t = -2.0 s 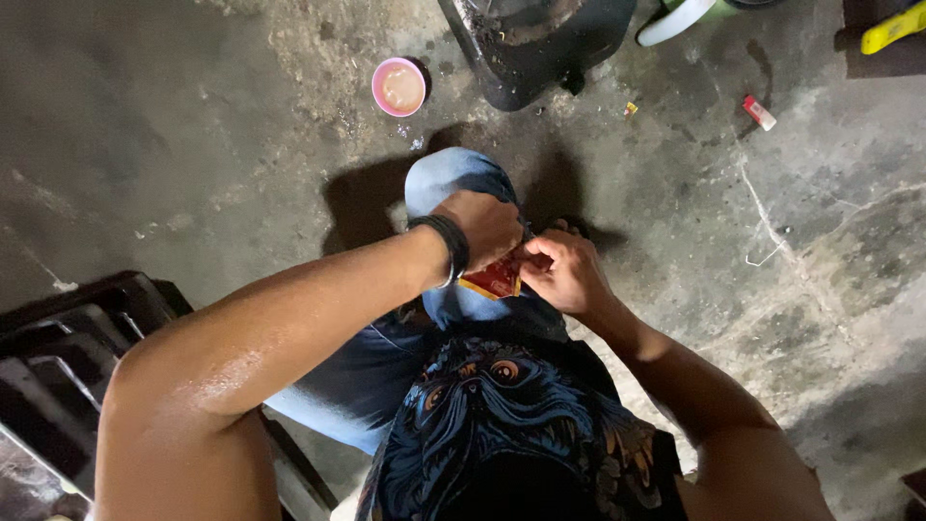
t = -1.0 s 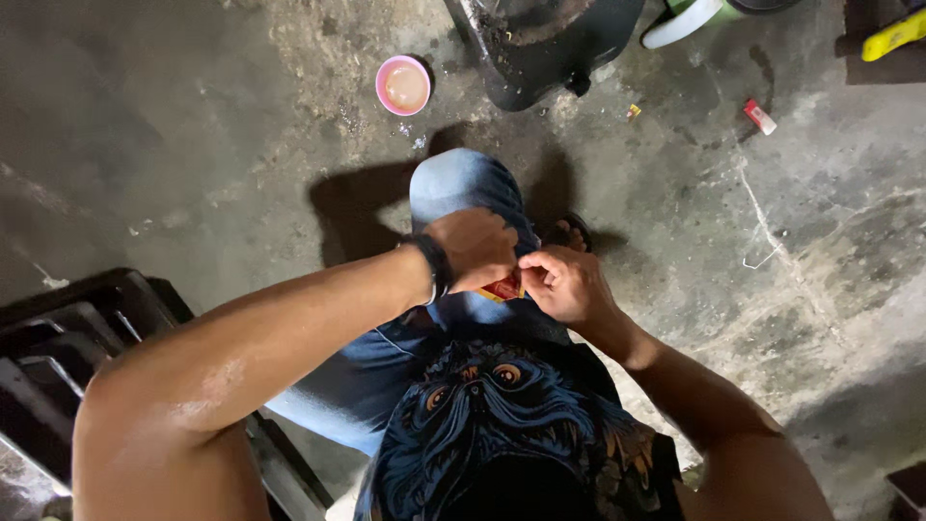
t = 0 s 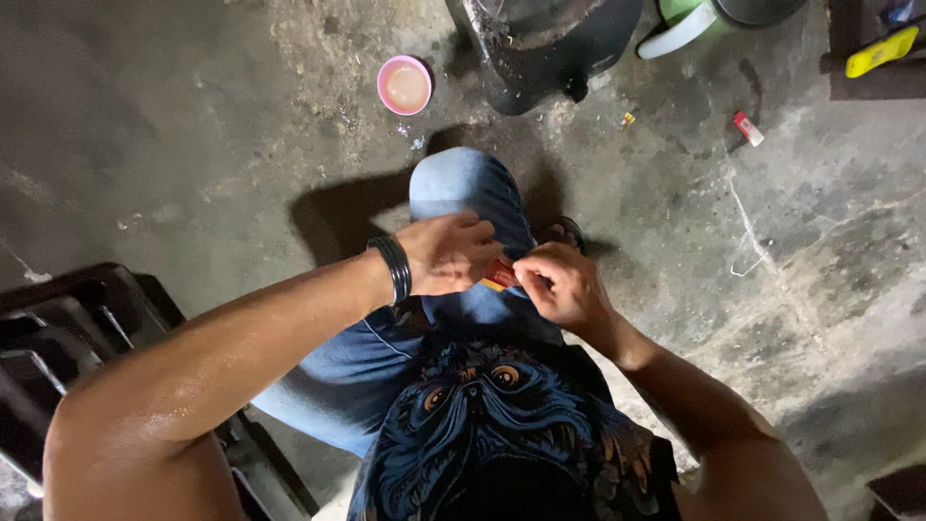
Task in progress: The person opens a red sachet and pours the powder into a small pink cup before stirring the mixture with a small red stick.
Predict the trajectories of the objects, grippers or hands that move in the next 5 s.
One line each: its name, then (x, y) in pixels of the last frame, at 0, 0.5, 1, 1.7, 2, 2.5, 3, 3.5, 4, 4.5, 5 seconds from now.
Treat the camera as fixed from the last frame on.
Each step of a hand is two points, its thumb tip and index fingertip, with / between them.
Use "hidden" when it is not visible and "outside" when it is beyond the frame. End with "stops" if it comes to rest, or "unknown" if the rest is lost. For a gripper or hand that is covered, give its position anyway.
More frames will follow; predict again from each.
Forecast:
red sachet: (501, 275) (504, 277) (502, 271) (506, 267) (498, 260) (491, 256) (497, 254) (495, 254) (451, 201) (378, 113) (322, 50)
left hand: (467, 274)/(470, 262) (488, 272)/(487, 262) (470, 281)/(475, 270) (483, 269)/(482, 260) (462, 281)/(463, 270) (463, 264)/(469, 255) (471, 277)/(474, 264) (464, 288)/(467, 270) (486, 270)/(485, 263) (426, 163)/(425, 145) (389, 77)/(386, 68)
right hand: (520, 269)/(521, 267) (522, 271)/(527, 265) (520, 272)/(516, 269) (520, 257)/(519, 254) (513, 267)/(509, 262) (509, 252)/(511, 248) (513, 253)/(508, 252) (510, 252)/(507, 248) (513, 253)/(518, 250) (432, 165)/(442, 81) (415, 76)/(421, 59)

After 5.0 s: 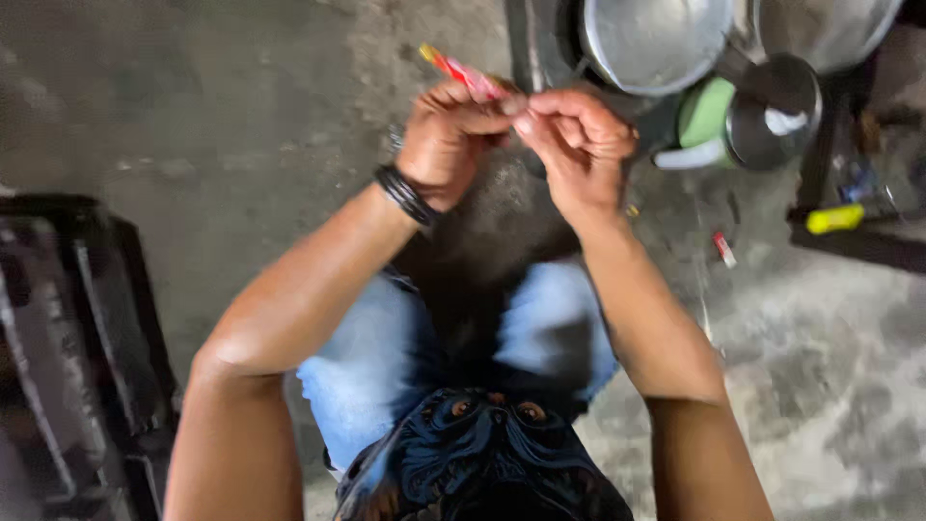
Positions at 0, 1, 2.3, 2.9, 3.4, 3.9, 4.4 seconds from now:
small pink cup: (470, 128) (471, 130) (181, 246) (128, 276) (226, 206) (295, 205) (290, 214)
red sachet: (463, 74) (612, 165) (389, 122) (319, 118) (222, 189) hidden hidden
left hand: (510, 115)/(511, 106) (481, 168)/(440, 101) (231, 256)/(124, 225) (189, 282)/(60, 258) (287, 237)/(106, 159) (349, 236)/(195, 145) (345, 240)/(204, 163)
right hand: (527, 121)/(539, 110) (647, 183)/(657, 182) (407, 109)/(411, 107) (348, 115)/(360, 111) (284, 176)/(249, 176) (324, 208)/(305, 209) (320, 208)/(296, 214)

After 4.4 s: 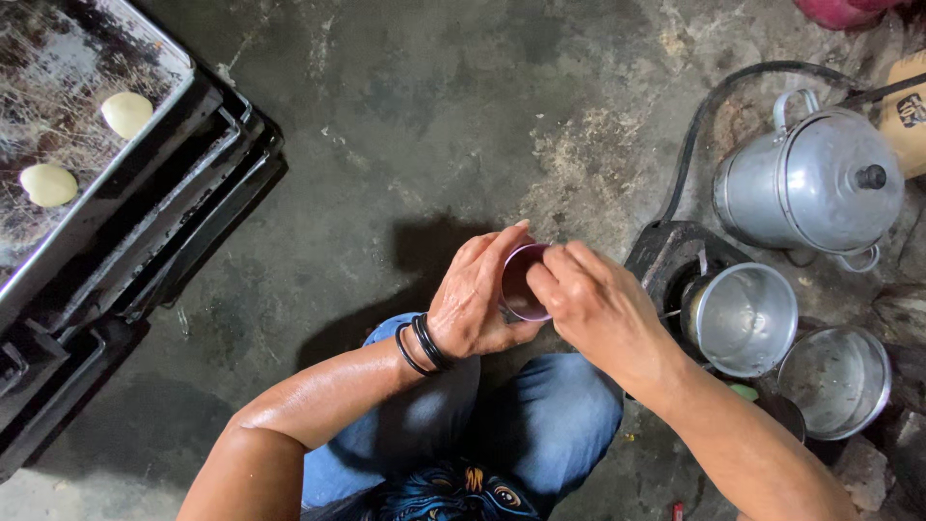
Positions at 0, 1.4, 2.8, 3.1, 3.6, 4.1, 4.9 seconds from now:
small pink cup: (528, 281) (521, 290) (524, 283) (523, 284) (520, 284) (519, 288) (519, 301)
left hand: (537, 319)/(523, 221) (533, 332)/(518, 233) (532, 322)/(519, 228) (532, 324)/(519, 228) (529, 324)/(516, 227) (531, 325)/(518, 232) (534, 339)/(527, 239)
right hand: (556, 293)/(546, 287) (546, 285)/(537, 278) (544, 276)/(536, 272) (543, 283)/(535, 272) (541, 283)/(531, 271) (537, 290)/(526, 275) (535, 310)/(543, 290)

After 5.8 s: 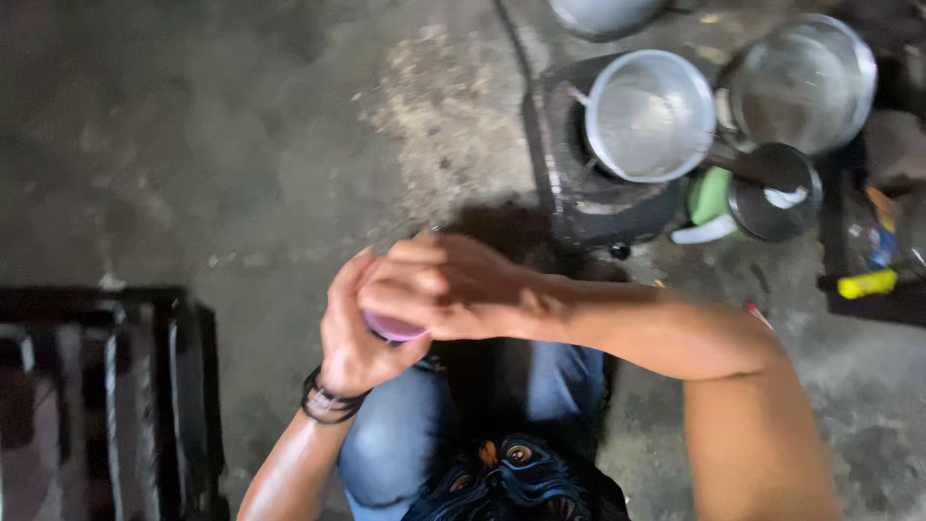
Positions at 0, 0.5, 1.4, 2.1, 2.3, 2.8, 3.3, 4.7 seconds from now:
left hand: (430, 323)/(360, 254) (426, 319)/(359, 255) (415, 319)/(351, 256) (420, 317)/(353, 256) (421, 321)/(353, 257) (419, 314)/(358, 261) (422, 317)/(357, 256) (448, 334)/(389, 249)
right hand: (403, 315)/(386, 300) (397, 304)/(375, 298) (395, 297)/(362, 293) (384, 299)/(357, 289) (383, 302)/(359, 296) (383, 306)/(359, 301) (385, 303)/(360, 296) (412, 317)/(388, 299)

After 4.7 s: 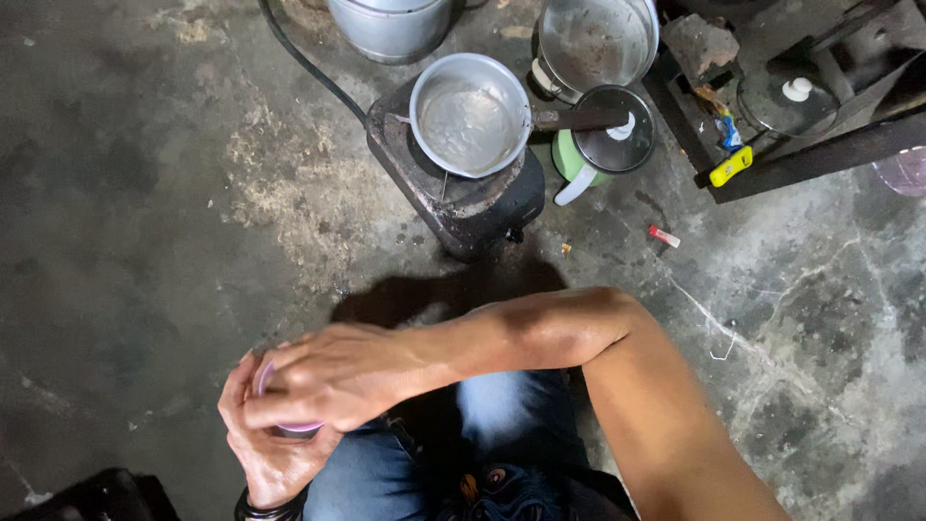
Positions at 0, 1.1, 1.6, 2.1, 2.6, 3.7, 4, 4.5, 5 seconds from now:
small pink cup: (288, 398) (292, 404) (295, 412) (286, 420) (275, 386) (289, 407) (289, 407) (291, 412) (287, 418)

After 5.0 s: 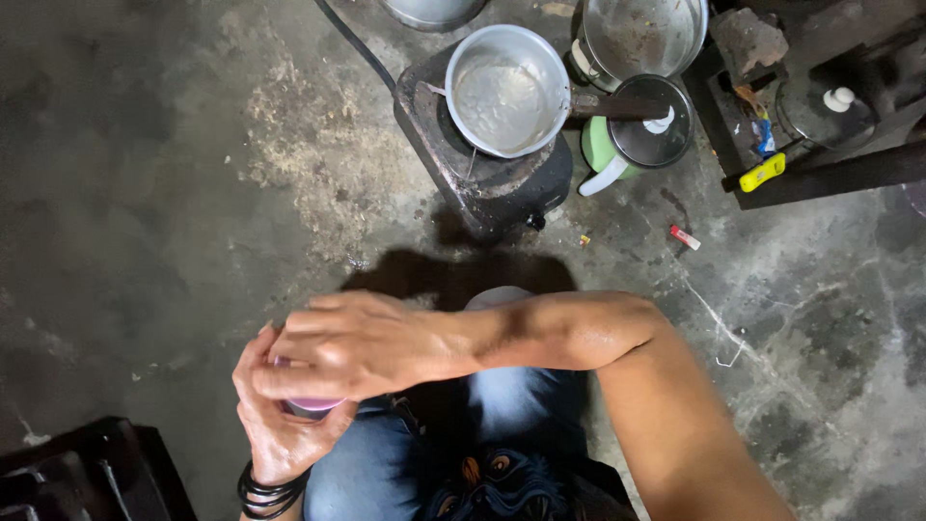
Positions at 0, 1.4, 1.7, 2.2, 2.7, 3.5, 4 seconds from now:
small pink cup: (308, 388) (321, 398) (349, 358) (397, 287) (777, 496) hidden hidden
left hand: (356, 389)/(264, 331) (367, 392)/(285, 324) (382, 349)/(323, 304) (433, 323)/(386, 275) unknown
right hand: (311, 390)/(273, 377) (327, 386)/(283, 383) (344, 363)/(310, 348) (409, 345)/(370, 318) unknown

